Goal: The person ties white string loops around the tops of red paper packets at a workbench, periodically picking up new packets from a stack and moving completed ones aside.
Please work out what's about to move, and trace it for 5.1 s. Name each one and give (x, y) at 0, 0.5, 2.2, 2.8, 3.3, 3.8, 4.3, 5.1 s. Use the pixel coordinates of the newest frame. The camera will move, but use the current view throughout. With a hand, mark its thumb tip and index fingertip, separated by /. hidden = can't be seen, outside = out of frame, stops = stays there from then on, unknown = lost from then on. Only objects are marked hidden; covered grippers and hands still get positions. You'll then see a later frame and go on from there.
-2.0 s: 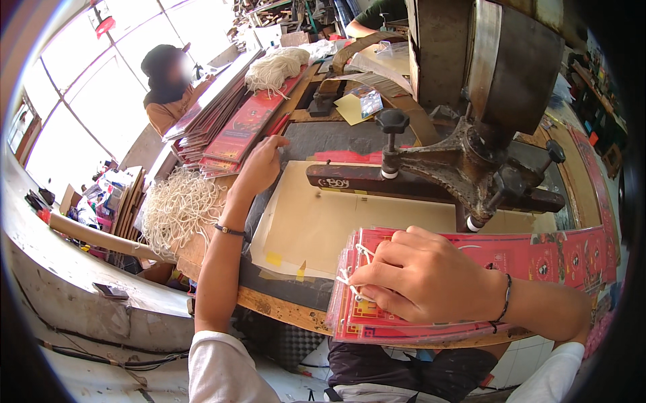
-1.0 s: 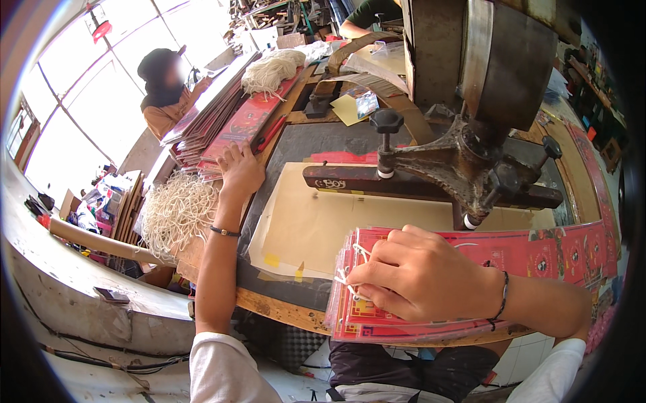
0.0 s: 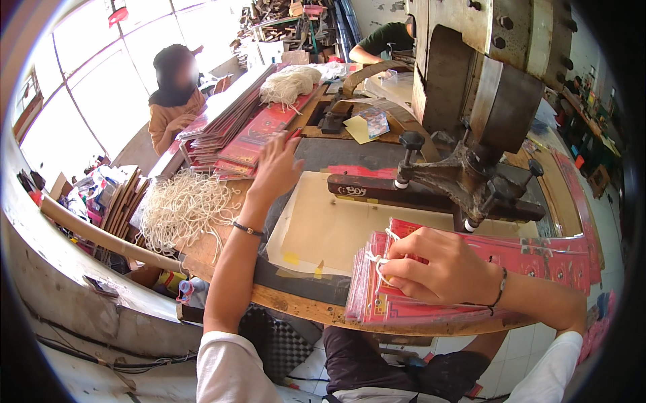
long red packet with tied string loop: (493, 270) (498, 287) hidden hidden hidden hidden (597, 197) (554, 186)
left hand: (300, 164)/(294, 140) (307, 169)/(305, 150) (291, 171)/(293, 153) (286, 172)/(288, 153) (288, 171)/(289, 154) (296, 170)/(291, 150) (297, 170)/(293, 150) (307, 169)/(301, 151)
right hand: (395, 282)/(389, 269) (434, 344)/(431, 288) (547, 382)/(553, 383) (525, 393)/(538, 397) unknown

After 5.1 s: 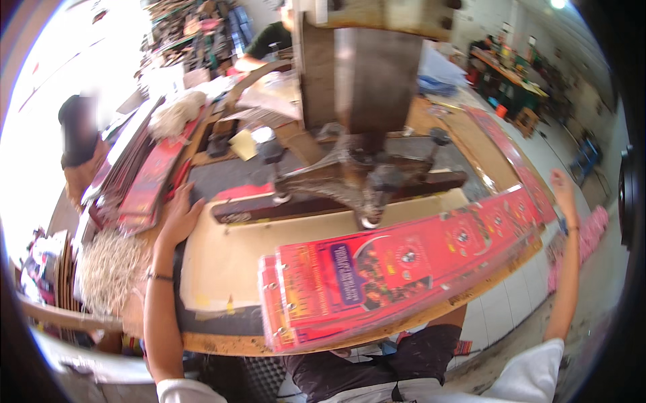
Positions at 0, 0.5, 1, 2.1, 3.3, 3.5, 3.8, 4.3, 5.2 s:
white string: hidden hidden hidden (234, 258) (259, 246) (279, 267) (276, 268) (318, 266) (353, 329)
left hand: (200, 201)/(191, 183) (201, 200)/(195, 184) (142, 244)/(136, 248) (227, 231)/(225, 233) (248, 218)/(236, 217) (248, 228)/(231, 225) (241, 216)/(227, 213) (269, 251)/(250, 235) (284, 291)/(283, 252)
right hand: (552, 177)/(552, 171) (332, 381)/(311, 385) (292, 370)/(278, 371) (224, 271)/(227, 252) (255, 265)/(251, 210) (238, 245)/(246, 220) (234, 240)/(246, 225) (283, 236)/(284, 245) (327, 320)/(317, 310)

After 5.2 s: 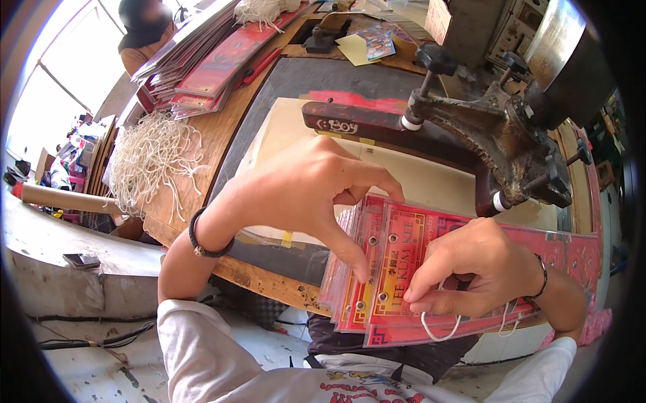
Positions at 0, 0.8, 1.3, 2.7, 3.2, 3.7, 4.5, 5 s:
long red packet with eyelets: (500, 274) (504, 292) (515, 282) (515, 274) (509, 267) (509, 263) (510, 276) (495, 278)
stack of long red packets: (474, 284) (479, 298) (491, 289) (492, 281) (486, 265) (486, 264) (477, 278) (477, 278)
white string: (444, 337) (415, 336) (406, 338) (510, 322) (476, 250) (478, 252) (397, 292) (398, 288)
left hand: (372, 246)/(392, 195) (353, 342)/(384, 220) (351, 338)/(399, 229) (344, 295)/(403, 213) (347, 311)/(398, 217) (351, 310)/(402, 216) (364, 287)/(386, 206) (355, 293)/(391, 240)
right hand: (417, 310)/(413, 295) (404, 311)/(430, 287) (399, 324)/(416, 306) (399, 322)/(397, 316) (415, 352)/(409, 344) (406, 348)/(403, 342) (418, 281)/(418, 234) (415, 268)/(424, 248)

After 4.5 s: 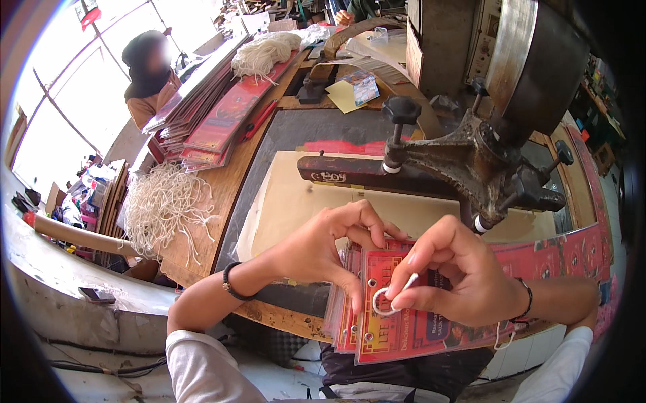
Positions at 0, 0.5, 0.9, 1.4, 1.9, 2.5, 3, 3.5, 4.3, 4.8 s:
long red packet with eyelets: (490, 287) (476, 292) (478, 289) (485, 285) (486, 288) (487, 293) stops
white string: (382, 310) (384, 308) (386, 302) (378, 283) (370, 274) (374, 332) (345, 294) (355, 295) (337, 320) (364, 323)
left hand: (360, 312)/(374, 241) (352, 317)/(379, 269) (380, 317)/(395, 271) (354, 292)/(359, 290) (341, 291)/(324, 281) (344, 271)/(324, 279) (325, 302)/(302, 285) (328, 303)/(333, 305) (344, 300)/(353, 288) (329, 320)/(347, 305)
right hand: (399, 300)/(396, 262) (399, 291)/(404, 273) (399, 279)/(404, 268) (404, 268)/(409, 264) (401, 272)/(403, 261) (403, 336)/(394, 328) (399, 281)/(374, 281) (399, 291)/(390, 287) (406, 342)/(395, 335) (418, 290)/(421, 273)

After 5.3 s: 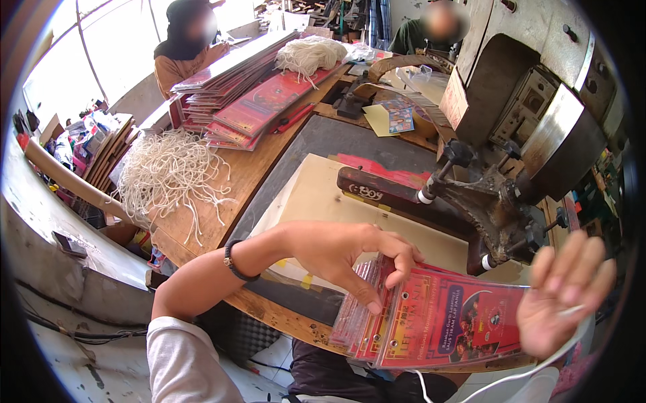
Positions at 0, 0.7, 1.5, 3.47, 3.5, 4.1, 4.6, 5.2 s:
white string: (510, 379) (439, 356) (459, 351) stops
left hand: (376, 316)/(384, 290) (396, 300)/(405, 290) (398, 298)/(404, 291) (398, 303)/(404, 292) (398, 303)/(404, 292) (398, 300)/(399, 294) (396, 308)/(394, 298) (384, 313)/(398, 274)
right hand: (554, 343)/(580, 302) (415, 306)/(411, 294) (415, 292)/(417, 281) (409, 302)/(417, 288) (409, 301)/(417, 288) (409, 303)/(415, 285) (410, 304)/(414, 288) (415, 296)/(421, 282)

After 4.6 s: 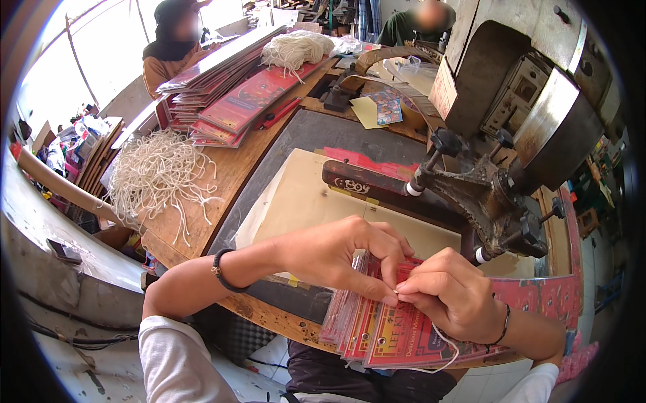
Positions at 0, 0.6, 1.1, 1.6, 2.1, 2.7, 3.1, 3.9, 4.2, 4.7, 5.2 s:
white string: (453, 349) (454, 347) (459, 345) (458, 346) (456, 352) (455, 350) (437, 342) (429, 339) (396, 300) (349, 238) (360, 256)
left hand: (386, 305)/(383, 294) (373, 311)/(387, 269) (385, 304)/(382, 259) (378, 314)/(392, 295) (379, 314)/(394, 299) (376, 298)/(383, 296) (367, 281)/(368, 285) (372, 291)/(377, 280) (378, 260)/(377, 244) (276, 80)/(278, 106) (352, 193)/(344, 176)
right hand: (400, 301)/(404, 284) (405, 292)/(410, 277) (412, 285)/(416, 271) (408, 295)/(408, 279) (415, 303)/(401, 284) (405, 309)/(394, 290) (404, 304)/(398, 294) (401, 307)/(401, 298) (403, 316)/(400, 309) (409, 327)/(394, 323) (416, 317)/(399, 317)

